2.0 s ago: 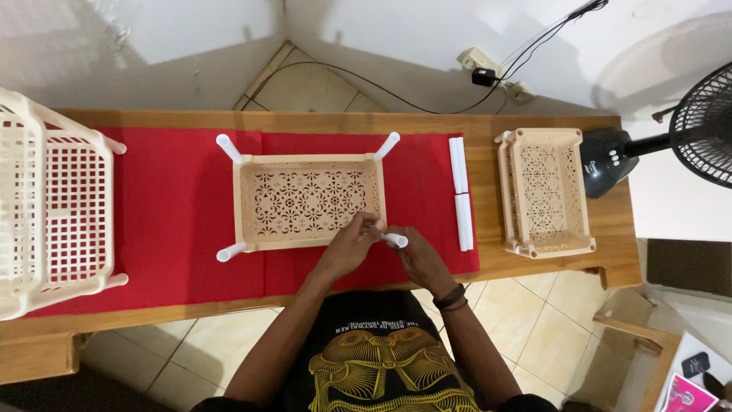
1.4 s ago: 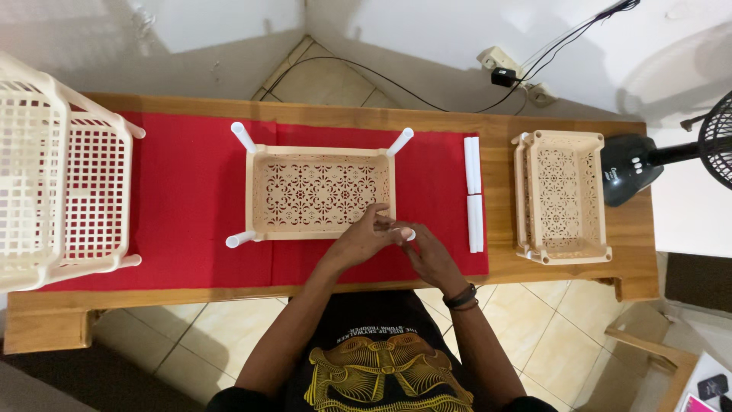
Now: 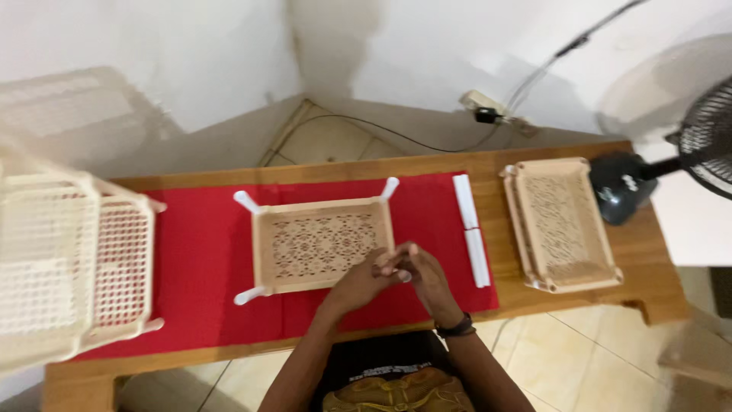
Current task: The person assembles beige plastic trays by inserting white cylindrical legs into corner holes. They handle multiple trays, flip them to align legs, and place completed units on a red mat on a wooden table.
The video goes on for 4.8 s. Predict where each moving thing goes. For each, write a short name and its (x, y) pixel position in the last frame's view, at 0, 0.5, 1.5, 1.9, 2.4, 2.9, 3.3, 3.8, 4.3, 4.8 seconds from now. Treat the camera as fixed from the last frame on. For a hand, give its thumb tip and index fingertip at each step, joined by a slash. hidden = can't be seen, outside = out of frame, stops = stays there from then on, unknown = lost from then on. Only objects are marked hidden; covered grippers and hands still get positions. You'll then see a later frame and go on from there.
white cylindrical leg: (401, 275) (398, 276) (394, 279) (392, 277) (389, 274) (382, 275) (378, 277) (380, 271) (377, 268) (386, 290)
left hand: (405, 276)/(391, 248) (395, 272)/(379, 253) (391, 277)/(393, 263) (384, 278)/(391, 267) (387, 286)/(383, 276) (381, 287)/(379, 271) (384, 288)/(381, 275) (380, 285)/(377, 273) (382, 287)/(379, 276) (373, 275)/(360, 243)
right hand: (417, 248)/(396, 257) (401, 273)/(392, 260) (399, 274)/(396, 260) (408, 269)/(397, 259) (393, 266)/(397, 292) (384, 270)/(403, 290) (379, 273)/(401, 290) (381, 268)/(393, 291) (374, 263)/(387, 289) (378, 271)/(379, 239)

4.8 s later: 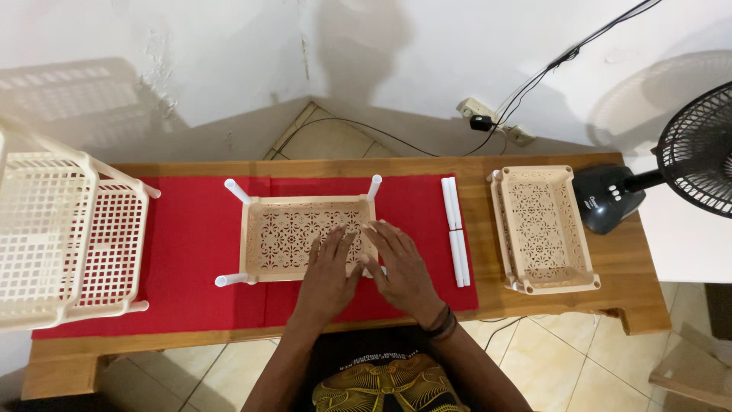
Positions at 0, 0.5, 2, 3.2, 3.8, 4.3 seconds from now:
beige perforated plastic tray: (546, 228) (546, 228) (546, 228) (545, 231) (547, 232) (569, 235)
left hand: (362, 263)/(351, 232) (365, 253)/(353, 221) (572, 248)/(542, 219) (520, 258)/(523, 231) (516, 256)/(522, 218) (543, 252)/(526, 214)
right hand: (365, 257)/(367, 228) (388, 239)/(401, 210) (594, 235)/(615, 205) (563, 240)/(581, 204) (566, 239)/(583, 205) (593, 243)/(607, 204)

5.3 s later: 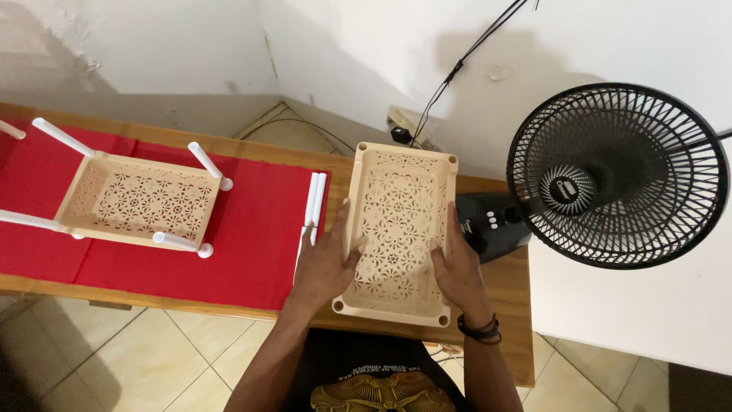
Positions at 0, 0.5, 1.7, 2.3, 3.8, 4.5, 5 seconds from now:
beige perforated plastic tray: (398, 232) (393, 231) (386, 210) (374, 213) (112, 173) (101, 170) (92, 164)
left hand: (363, 248)/(342, 200) (354, 261)/(339, 217) (323, 238)/(294, 197) (291, 238)/(288, 199) (25, 191)/(19, 147) (4, 168)/(21, 152) outside/(19, 138)
right hand: (432, 242)/(454, 200) (424, 244)/(444, 204) (463, 221)/(473, 191) (449, 239)/(465, 211) (191, 213)/(207, 167) (180, 204)/(198, 165) (182, 181)/(213, 167)

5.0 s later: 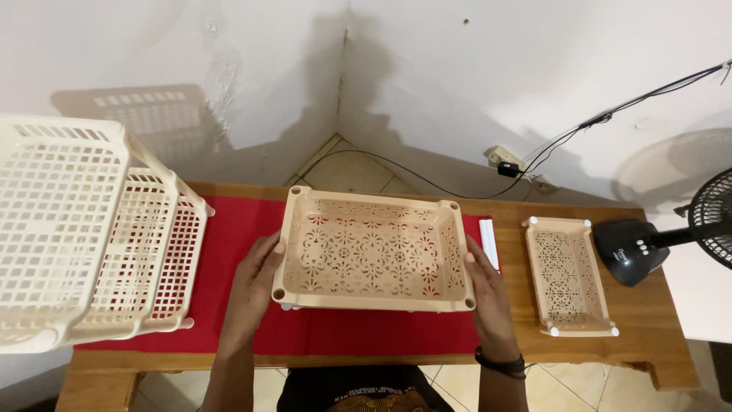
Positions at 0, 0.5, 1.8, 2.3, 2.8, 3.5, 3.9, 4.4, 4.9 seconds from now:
beige perforated plastic tray: (374, 250) (384, 242) (380, 252) (385, 251) (386, 241) (399, 232) (404, 218) (407, 211) (400, 205)
left hand: (280, 246)/(289, 230) (283, 266)/(282, 241) (255, 273)/(276, 237) (287, 266)/(288, 226) (284, 235)/(292, 237) (273, 224)/(299, 187) (300, 186)/(343, 164) (355, 193)/(397, 183) (292, 176)/(331, 153)
right hand: (467, 257)/(465, 236) (477, 271)/(483, 245) (495, 275)/(479, 244) (501, 293)/(476, 262) (481, 255)/(458, 239) (516, 300)/(525, 253) (424, 282)/(513, 250) (344, 261)/(468, 248) (472, 280)/(524, 239)

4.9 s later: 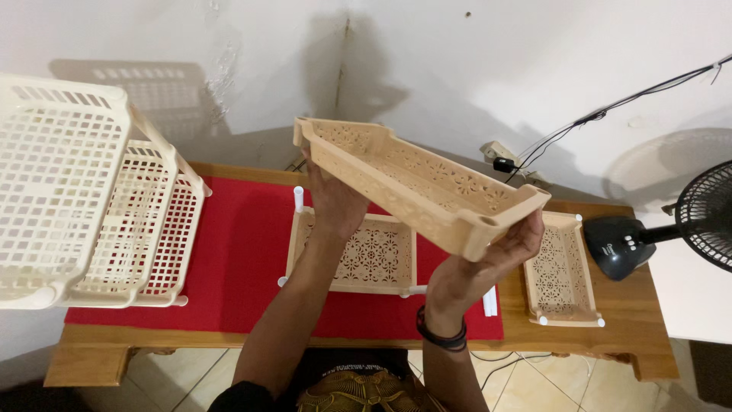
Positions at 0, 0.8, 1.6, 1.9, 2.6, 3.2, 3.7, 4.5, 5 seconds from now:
beige perforated plastic tray: (414, 185) (388, 190) (393, 189) (392, 201) (374, 238) (375, 237) (373, 238) stops
left hand: (306, 154)/(342, 135) (441, 250)/(329, 203) (376, 256)/(298, 157) (266, 223)/(287, 165) (293, 231)/(300, 218) (297, 235)/(300, 221) (297, 238)/(298, 218) (302, 258)/(277, 236) (295, 258)/(285, 258)
right hand: (486, 255)/(533, 220) (429, 197)/(398, 171) (482, 213)/(449, 182) (501, 255)/(482, 219) (460, 259)/(458, 245) (456, 257)/(453, 244) (448, 258)/(449, 244) (437, 267)/(454, 249) (437, 270)/(452, 255)

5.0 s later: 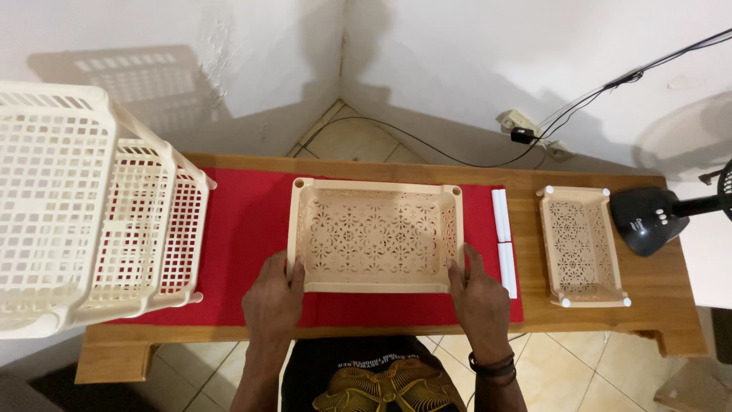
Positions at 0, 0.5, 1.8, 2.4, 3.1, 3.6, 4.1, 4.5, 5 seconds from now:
left hand: (300, 259)/(290, 259) (301, 258)/(291, 259) (313, 191)/(308, 176) (318, 189)/(310, 176) (306, 165)/(304, 178) (303, 167)/(307, 178) (304, 170)/(300, 180) (303, 172)/(295, 178) (307, 168)/(297, 169)
right hand: (450, 265)/(465, 248) (447, 265)/(462, 249) (433, 195)/(445, 183) (434, 194)/(441, 180) (447, 181)/(438, 179) (453, 183)/(438, 188) (450, 183)/(447, 181) stops

